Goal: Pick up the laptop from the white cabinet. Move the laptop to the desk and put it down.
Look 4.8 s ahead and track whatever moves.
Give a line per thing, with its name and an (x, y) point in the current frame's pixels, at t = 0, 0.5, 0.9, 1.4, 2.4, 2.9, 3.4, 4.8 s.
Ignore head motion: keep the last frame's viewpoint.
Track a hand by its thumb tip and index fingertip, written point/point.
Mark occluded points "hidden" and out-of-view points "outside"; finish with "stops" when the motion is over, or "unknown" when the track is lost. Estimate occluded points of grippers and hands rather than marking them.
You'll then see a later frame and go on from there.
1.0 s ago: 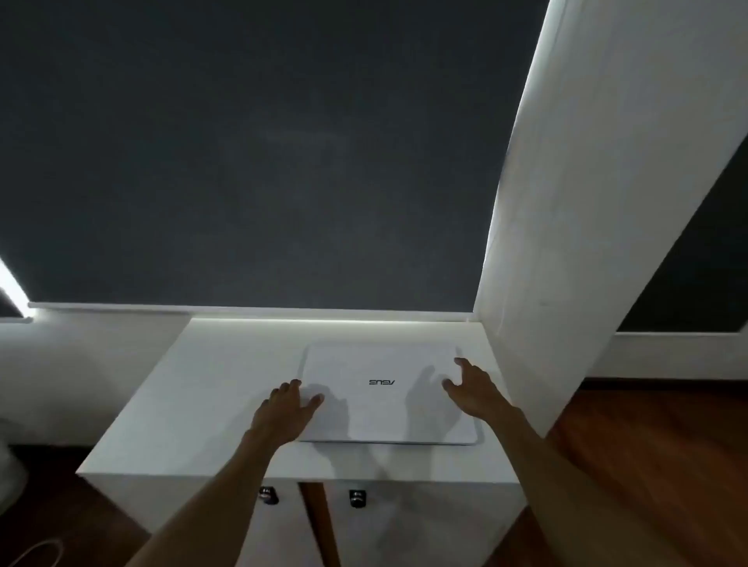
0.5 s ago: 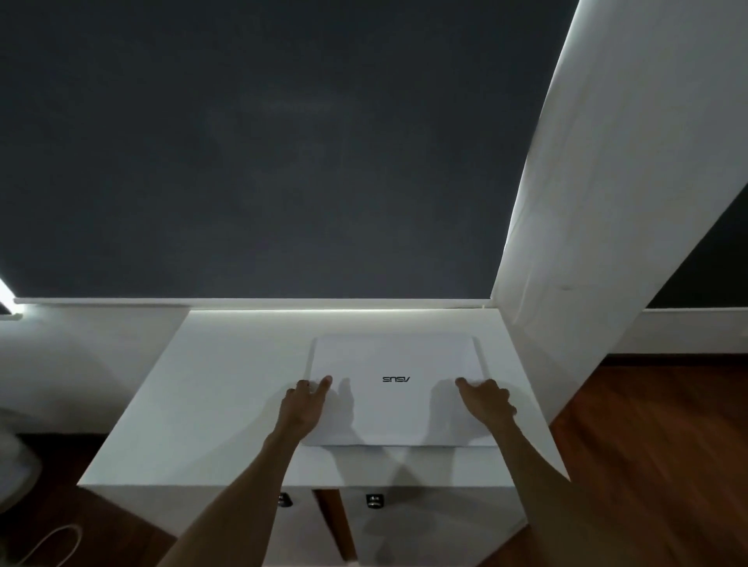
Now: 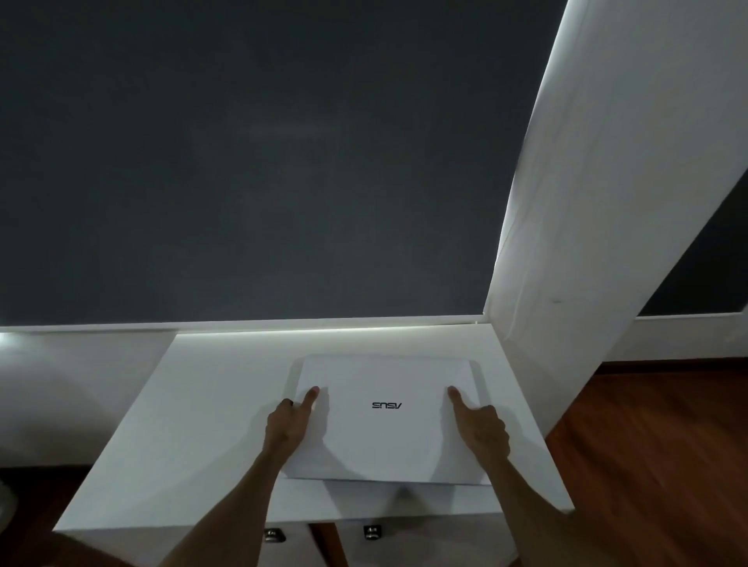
white ASUS laptop: (387, 414) (426, 314) (577, 319) outside hidden hidden outside outside
left hand: (315, 388)/(298, 407) (349, 285)/(340, 295) (487, 261)/(467, 272) outside outside outside outside outside
right hand: (450, 387)/(477, 420) (513, 283)/(527, 308) (735, 316)/(720, 342) outside unknown

